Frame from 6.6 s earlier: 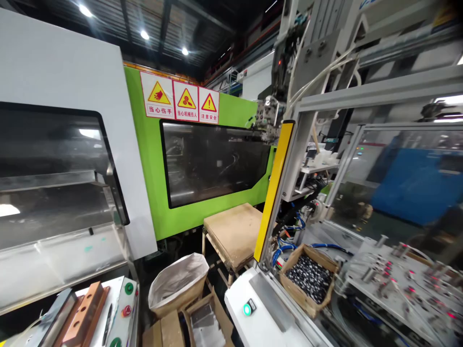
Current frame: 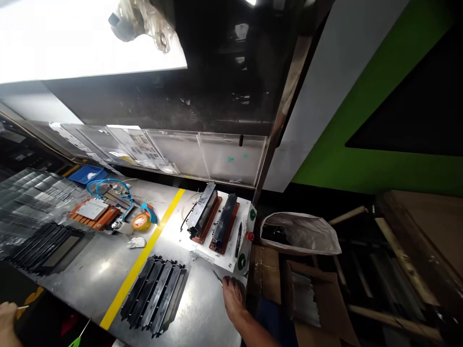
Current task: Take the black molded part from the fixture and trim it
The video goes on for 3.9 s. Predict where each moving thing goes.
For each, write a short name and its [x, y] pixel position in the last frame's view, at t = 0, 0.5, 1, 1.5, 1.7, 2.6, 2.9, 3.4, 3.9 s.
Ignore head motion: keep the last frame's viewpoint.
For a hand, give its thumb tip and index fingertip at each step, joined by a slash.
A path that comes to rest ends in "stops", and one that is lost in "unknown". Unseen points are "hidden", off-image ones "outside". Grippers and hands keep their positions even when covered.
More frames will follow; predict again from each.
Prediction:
slim metal trimming knife: [218, 278] [238, 279] [261, 254] [227, 210] [226, 210] [228, 203] [224, 229] [220, 229] [224, 224]
right hand: [230, 291]/[224, 283] [242, 286]/[238, 299] [265, 260]/[258, 256] [241, 216]/[231, 214] [240, 216]/[231, 213] [242, 211]/[233, 207] [237, 237]/[226, 230] [234, 236]/[224, 235] [237, 229]/[227, 223]

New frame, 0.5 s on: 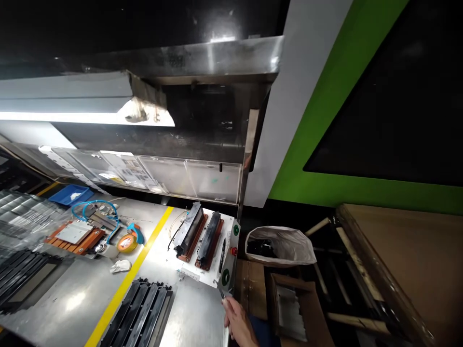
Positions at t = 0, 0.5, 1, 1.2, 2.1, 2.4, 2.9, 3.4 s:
slim metal trimming knife: [222, 293] [242, 267] [211, 227] [211, 227] [212, 220] [209, 245] [205, 245] [208, 240]
right hand: [225, 300]/[222, 313] [244, 272]/[240, 269] [224, 232]/[215, 230] [223, 232]/[215, 230] [224, 228]/[217, 223] [220, 252]/[210, 246] [217, 251]/[208, 251] [220, 245]/[211, 240]

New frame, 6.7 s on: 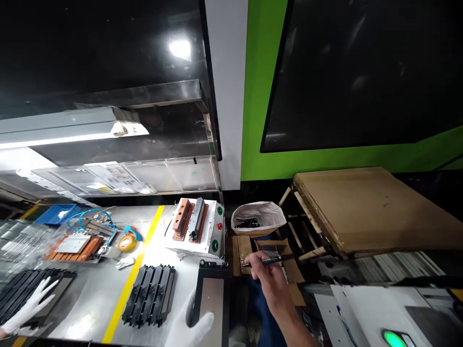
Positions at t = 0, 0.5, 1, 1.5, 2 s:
black molded part: hidden hidden [234, 309] [219, 296] [209, 294]
black marker pen: [264, 261] [273, 265] [258, 265] [282, 293] hidden
right hand: [252, 255]/[248, 267] [257, 261]/[254, 271] [237, 263]/[238, 274] [259, 284]/[255, 284] unknown

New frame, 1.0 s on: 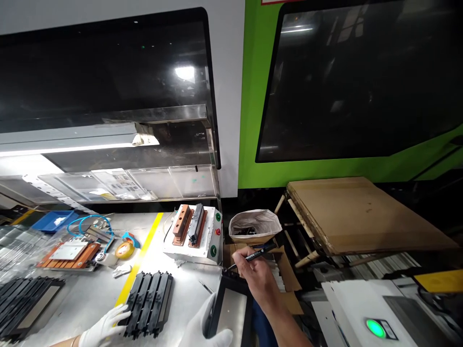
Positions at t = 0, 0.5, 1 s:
black molded part: [231, 313] [218, 298] [209, 287]
black marker pen: [253, 255] [273, 277] hidden
left hand: [120, 324]/[124, 332] [141, 271]/[144, 263] [207, 281]/[196, 259]
right hand: [235, 254]/[236, 265] [254, 270]/[250, 273] unknown

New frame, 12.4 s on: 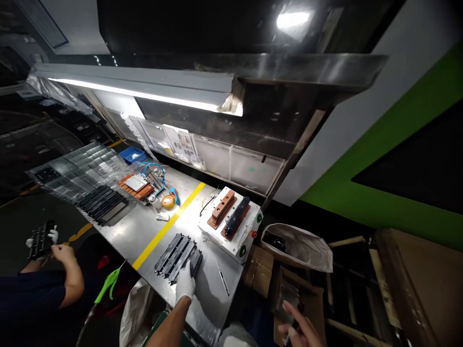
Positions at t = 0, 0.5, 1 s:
black molded part: [194, 264] [191, 258] [182, 247]
bunch of black ribbed molded parts: [175, 257] [173, 254] [164, 244]
left hand: [191, 275]/[190, 261] [188, 266]/[181, 254] [179, 251]/[167, 244]

